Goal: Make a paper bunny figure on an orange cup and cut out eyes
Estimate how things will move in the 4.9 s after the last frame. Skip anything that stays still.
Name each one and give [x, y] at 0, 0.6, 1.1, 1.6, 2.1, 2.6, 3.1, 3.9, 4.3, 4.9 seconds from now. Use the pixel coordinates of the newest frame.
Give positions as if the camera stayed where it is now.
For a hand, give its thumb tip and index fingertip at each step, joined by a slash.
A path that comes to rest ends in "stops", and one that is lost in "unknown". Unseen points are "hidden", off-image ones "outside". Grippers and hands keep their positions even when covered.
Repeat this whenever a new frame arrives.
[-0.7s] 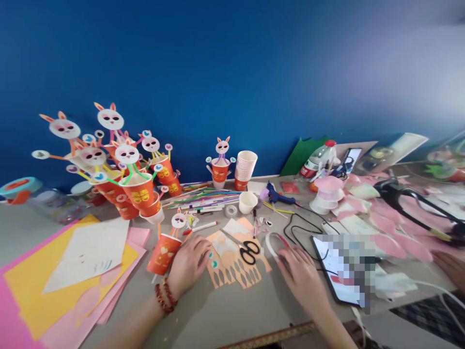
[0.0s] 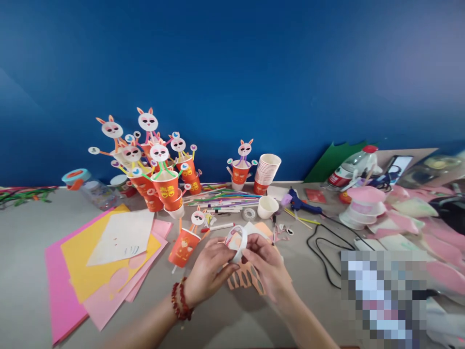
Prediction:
white double-sided tape roll: [235, 243] [234, 248] [237, 254] [238, 258] [238, 252] [235, 251] [234, 246] [235, 254] [222, 247] [220, 242]
left hand: [239, 266]/[241, 260] [233, 263]/[235, 265] [226, 257]/[231, 262] [230, 268]/[239, 273] [230, 268]/[238, 273] [236, 267]/[240, 269] [224, 254]/[228, 262] [220, 251]/[228, 243] [227, 258]/[233, 256] [225, 257]/[232, 258]
right hand: [245, 249]/[245, 247] [247, 256]/[242, 242] [248, 253]/[241, 250] [248, 251]/[239, 253] [250, 263]/[247, 239] [244, 267]/[238, 249] [245, 253]/[241, 234] [245, 257]/[241, 257] [234, 266]/[231, 264] [237, 254]/[234, 252]

